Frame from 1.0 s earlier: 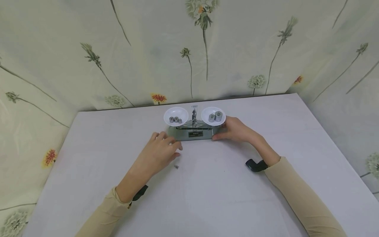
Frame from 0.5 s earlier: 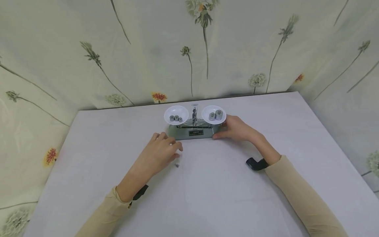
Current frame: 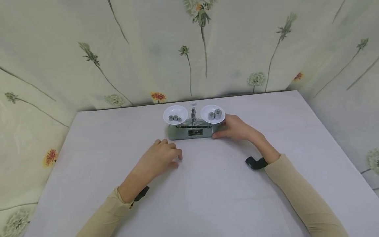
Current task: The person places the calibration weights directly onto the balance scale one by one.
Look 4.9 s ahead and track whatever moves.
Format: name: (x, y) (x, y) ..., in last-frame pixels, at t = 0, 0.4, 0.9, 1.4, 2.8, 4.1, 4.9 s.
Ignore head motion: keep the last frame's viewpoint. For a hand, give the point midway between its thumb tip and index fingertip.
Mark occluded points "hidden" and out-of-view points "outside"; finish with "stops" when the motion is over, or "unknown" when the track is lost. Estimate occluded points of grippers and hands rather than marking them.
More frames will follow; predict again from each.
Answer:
left hand: (186, 162) (185, 163) (184, 159) (184, 155) (188, 145) (183, 120) (180, 113)

